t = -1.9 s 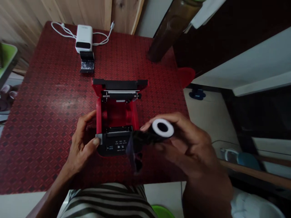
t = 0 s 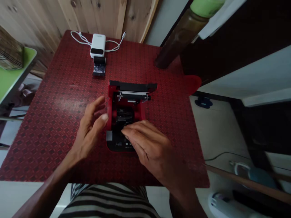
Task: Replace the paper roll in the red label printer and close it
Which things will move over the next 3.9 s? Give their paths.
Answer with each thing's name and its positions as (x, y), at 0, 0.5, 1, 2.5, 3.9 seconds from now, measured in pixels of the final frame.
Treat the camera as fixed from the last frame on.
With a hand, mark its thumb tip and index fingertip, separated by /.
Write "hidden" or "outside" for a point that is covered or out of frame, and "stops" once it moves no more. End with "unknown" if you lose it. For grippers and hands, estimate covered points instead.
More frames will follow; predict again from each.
left hand: (109, 112)/(107, 98) (116, 105)/(115, 100) (116, 119)/(112, 104) (114, 129)/(110, 109) (115, 138)/(109, 109)
right hand: (129, 134)/(118, 135) (140, 142)/(127, 138) (132, 139)/(129, 130) (147, 138)/(146, 128) (127, 116)/(116, 112)

